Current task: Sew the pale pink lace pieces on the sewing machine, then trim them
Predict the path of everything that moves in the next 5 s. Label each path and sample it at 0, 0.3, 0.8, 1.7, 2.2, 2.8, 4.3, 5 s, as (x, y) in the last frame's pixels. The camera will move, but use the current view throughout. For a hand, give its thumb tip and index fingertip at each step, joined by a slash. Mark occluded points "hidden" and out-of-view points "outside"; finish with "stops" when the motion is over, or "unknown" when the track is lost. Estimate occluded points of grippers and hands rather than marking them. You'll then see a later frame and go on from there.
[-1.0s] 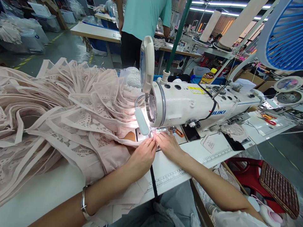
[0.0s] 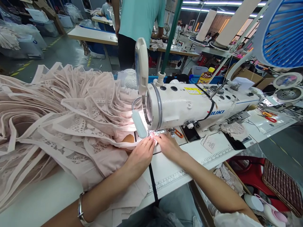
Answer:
pale pink lace piece: (90, 129) (88, 130) (90, 129) (91, 136) (89, 135) (89, 134) (90, 130) (88, 131)
left hand: (149, 149)/(155, 141) (149, 148)/(154, 141) (148, 146)/(154, 139) (140, 144)/(149, 139) (146, 147)/(147, 149) (147, 147)/(149, 149) (147, 144)/(147, 139) (147, 142)/(145, 140)
right hand: (161, 139)/(151, 136) (160, 139)/(152, 138) (160, 139)/(152, 138) (162, 141)/(153, 137) (154, 143)/(155, 147) (161, 146)/(152, 145) (161, 143)/(150, 137) (161, 139)/(153, 137)

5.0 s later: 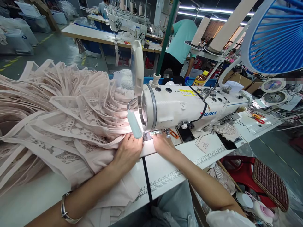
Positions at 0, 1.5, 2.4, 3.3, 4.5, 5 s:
pale pink lace piece: (80, 131) (76, 127) (76, 125) (76, 123) (96, 113) (96, 113)
pale pink lace piece: hidden hidden hidden hidden (90, 138) (86, 148)
left hand: (142, 143)/(140, 141) (135, 132)/(138, 134) (136, 133)/(136, 140) (137, 131)/(137, 136) unknown
right hand: (156, 139)/(149, 138) (159, 142)/(148, 136) (157, 141)/(148, 137) (155, 142)/(147, 137) (149, 161)/(144, 166) (158, 145)/(158, 148)

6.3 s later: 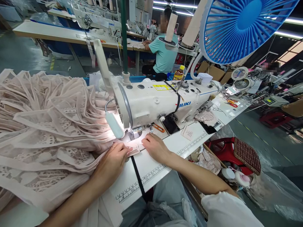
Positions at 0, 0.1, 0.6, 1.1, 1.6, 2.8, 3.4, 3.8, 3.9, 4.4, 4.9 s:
pale pink lace piece: (69, 154) (70, 154) (71, 154) (60, 156) (49, 155) (58, 151) (52, 147) stops
left hand: (130, 151)/(131, 153) (128, 152)/(132, 151) (123, 153)/(131, 148) (123, 144)/(129, 139) (128, 151)/(132, 143) (129, 150)/(135, 143) (131, 150)/(137, 142) (131, 149)/(137, 141) (131, 149)/(137, 141) (129, 146)/(135, 139) (128, 146)/(133, 140)
right hand: (145, 143)/(144, 144) (143, 146)/(139, 145) (144, 142)/(144, 145) (150, 138)/(146, 139) (139, 140)/(140, 138) (137, 147)/(134, 140) (140, 139)/(135, 137) (140, 139)/(135, 137) (139, 139)/(135, 137) (143, 138)/(136, 138) (142, 138)/(136, 137)

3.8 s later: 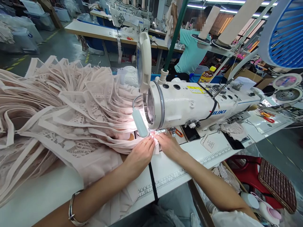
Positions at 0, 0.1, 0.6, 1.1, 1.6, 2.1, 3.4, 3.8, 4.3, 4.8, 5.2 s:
left hand: (149, 148)/(155, 141) (149, 148)/(154, 141) (148, 145)/(153, 139) (146, 145)/(151, 140) (140, 142)/(148, 141) (144, 143)/(151, 140) (143, 145)/(147, 145) (140, 145)/(148, 144) (142, 144)/(148, 142) (141, 143)/(148, 138) (139, 144)/(144, 146)
right hand: (157, 140)/(152, 136) (156, 140)/(152, 136) (160, 139)/(152, 137) (159, 139)/(152, 136) (161, 140)/(151, 138) (159, 140)/(154, 139) (162, 143)/(153, 145) (162, 142)/(153, 144) (161, 142)/(153, 143) (161, 142)/(151, 139) (161, 141)/(151, 136)

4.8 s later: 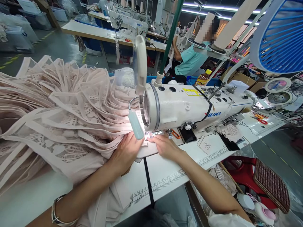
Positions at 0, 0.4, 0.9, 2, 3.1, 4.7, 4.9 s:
pale pink lace piece: (80, 132) (75, 134) (76, 134) (81, 131) (82, 121) stops
pale pink lace piece: hidden hidden hidden hidden (76, 153) (78, 144) (80, 141)
left hand: (137, 145)/(145, 140) (135, 146)/(140, 148) (126, 150)/(135, 143) (136, 138)/(136, 141) (139, 149)/(144, 150) (132, 149)/(145, 144) (138, 152)/(148, 146)

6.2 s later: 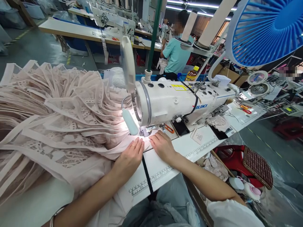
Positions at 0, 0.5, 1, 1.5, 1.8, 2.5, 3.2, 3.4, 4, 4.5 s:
left hand: (138, 151)/(144, 142) (138, 150)/(144, 141) (136, 148)/(145, 141) (139, 151)/(146, 142) (140, 150)/(147, 143) (143, 148)/(148, 140) (142, 146)/(146, 139) (141, 146)/(146, 138) (140, 145)/(146, 137) (131, 145)/(140, 141)
right hand: (151, 139)/(151, 141) (155, 137)/(153, 140) (149, 140)/(149, 139) (149, 140)/(149, 140) (149, 146)/(145, 139) (153, 137)/(144, 134) stops

